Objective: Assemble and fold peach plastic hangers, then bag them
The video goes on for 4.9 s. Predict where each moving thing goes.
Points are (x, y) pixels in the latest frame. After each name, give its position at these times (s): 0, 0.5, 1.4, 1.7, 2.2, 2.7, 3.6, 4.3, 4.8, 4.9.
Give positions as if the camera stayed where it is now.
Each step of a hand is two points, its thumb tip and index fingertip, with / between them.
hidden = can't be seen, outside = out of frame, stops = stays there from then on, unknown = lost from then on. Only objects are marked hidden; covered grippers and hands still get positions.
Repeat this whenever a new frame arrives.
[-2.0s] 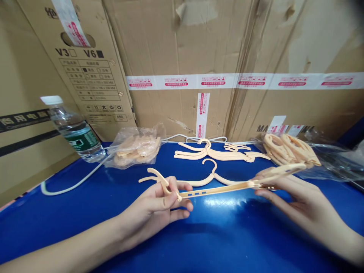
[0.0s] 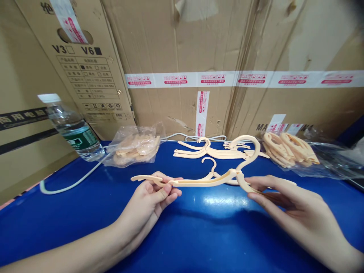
peach plastic folding hanger: (234, 174) (220, 178) (216, 175) stops
peach hanger end piece: (155, 180) (153, 200) (156, 183) (157, 182) (149, 182) (158, 186) (160, 182) stops
left hand: (179, 185)/(169, 183) outside/(227, 241) (194, 252)/(210, 210) (192, 246)/(209, 211) (180, 206)/(194, 182) (167, 189)/(172, 171) (167, 188)/(171, 178) (167, 187)/(169, 178) (167, 187)/(169, 181) (167, 187)/(169, 181)
right hand: (252, 194)/(246, 184) (241, 195)/(235, 195) (267, 170)/(259, 168) (256, 188)/(249, 179) (259, 183)/(251, 182) (258, 183)/(250, 181) unknown

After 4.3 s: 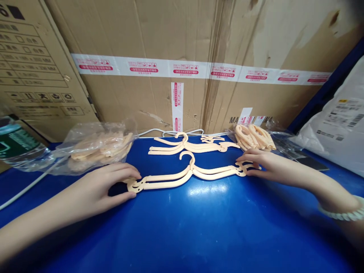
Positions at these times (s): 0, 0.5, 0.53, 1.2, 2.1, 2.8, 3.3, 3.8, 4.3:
peach hanger end piece: (133, 187) (133, 186) (133, 186) (131, 186) (120, 185) stops
left hand: (137, 191)/(141, 180) (138, 191)/(141, 184) (138, 191)/(141, 184) (135, 189)/(140, 184) (160, 246)/(179, 205) (177, 257)/(193, 216) (193, 252)/(206, 221) (192, 255)/(209, 225) (192, 255)/(210, 223)
right hand: (244, 171)/(236, 165) (244, 170)/(236, 165) (243, 170)/(236, 165) (243, 170)/(236, 166) (227, 183)/(212, 176) (225, 185)/(213, 180) (219, 144)/(214, 145) (201, 140)/(201, 136) (204, 133)/(203, 135)

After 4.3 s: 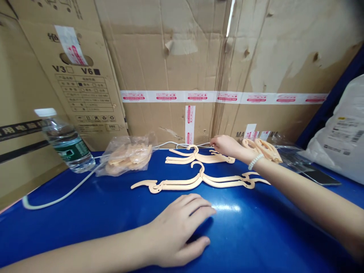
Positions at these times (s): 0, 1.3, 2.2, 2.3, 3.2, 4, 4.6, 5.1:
peach plastic folding hanger: (196, 158) (197, 152) (223, 174) (223, 177) (219, 183) (210, 174) (203, 182) (200, 177)
peach hanger end piece: (209, 144) (165, 182) (154, 179) (155, 180) (153, 182) (148, 199) (148, 188) (149, 182)
left hand: (206, 242)/(220, 217) (176, 177)/(170, 186) (170, 177)/(165, 183) (169, 177)/(166, 184) (172, 180)/(162, 188) (193, 239)/(212, 241) (187, 251)/(198, 214) (187, 239)/(194, 203)
right hand: (213, 146)/(212, 147) (214, 157)/(215, 159) (237, 184)/(228, 179) (237, 185)/(227, 180) (235, 191)/(225, 184) (231, 189)/(221, 184) (227, 190)/(222, 194) (233, 181)/(227, 184)

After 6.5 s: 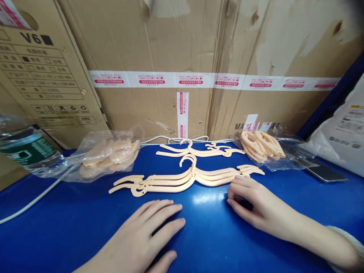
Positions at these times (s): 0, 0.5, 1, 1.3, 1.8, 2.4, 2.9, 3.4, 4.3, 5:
peach hanger end piece: hidden hidden hidden hidden hidden hidden hidden hidden (204, 139) (172, 199)
left hand: (166, 247)/(186, 224) (167, 250)/(185, 225) (166, 248)/(186, 224) (166, 248)/(186, 223) (168, 249)/(185, 225) (166, 245)/(185, 223) (168, 246)/(185, 223) (190, 254)/(202, 242) (197, 258)/(213, 247) (190, 195)/(182, 203)
right hand: (232, 197)/(236, 207) (234, 200)/(238, 209) (239, 202)/(234, 206) (242, 206)/(239, 209) (242, 207)/(241, 210) (246, 210)/(249, 214) (243, 204)/(243, 210) (223, 153)/(217, 150) (210, 141)/(208, 143) (194, 198)/(191, 184)

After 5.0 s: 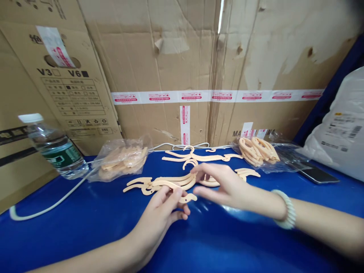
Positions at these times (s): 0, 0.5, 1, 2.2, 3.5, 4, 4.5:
peach plastic folding hanger: (192, 156) (192, 155) (192, 154) (216, 180) (207, 162) (195, 190) (197, 182)
peach hanger end piece: (176, 190) (161, 187) (152, 185) (147, 185) (139, 178) (133, 197) (142, 191)
left hand: (190, 185)/(184, 195) (171, 181)/(167, 192) (163, 185)/(156, 194) (158, 186)/(158, 192) (176, 210)/(175, 213) (179, 249)/(189, 222) (176, 241)/(187, 214)
right hand: (194, 190)/(192, 180) (205, 158)/(206, 160) (205, 160)/(206, 160) (228, 183)/(219, 181) (222, 182)/(215, 178) (218, 192)/(213, 197) (222, 185)/(218, 189)

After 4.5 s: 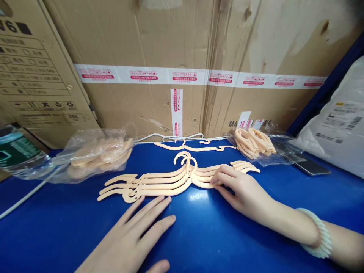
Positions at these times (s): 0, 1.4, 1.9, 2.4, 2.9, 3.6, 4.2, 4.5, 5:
peach hanger end piece: (206, 141) (206, 141) (206, 141) (206, 141) (206, 141) (206, 141) (206, 141) (203, 141) (199, 136)
left hand: (164, 253)/(178, 220) (167, 253)/(179, 224) (165, 254)/(179, 225) (161, 251)/(178, 223) (161, 252)/(178, 223) (173, 241)/(176, 230) (171, 233)/(184, 216) (170, 232)/(184, 213) (167, 233)/(181, 220)
right hand: (219, 183)/(214, 188) (215, 193)/(218, 198) (215, 195)/(216, 198) (215, 195)/(215, 197) (215, 196)/(216, 199) (214, 193)/(216, 200) (218, 142)/(214, 145) (200, 143)/(201, 141) (201, 139)/(198, 141)

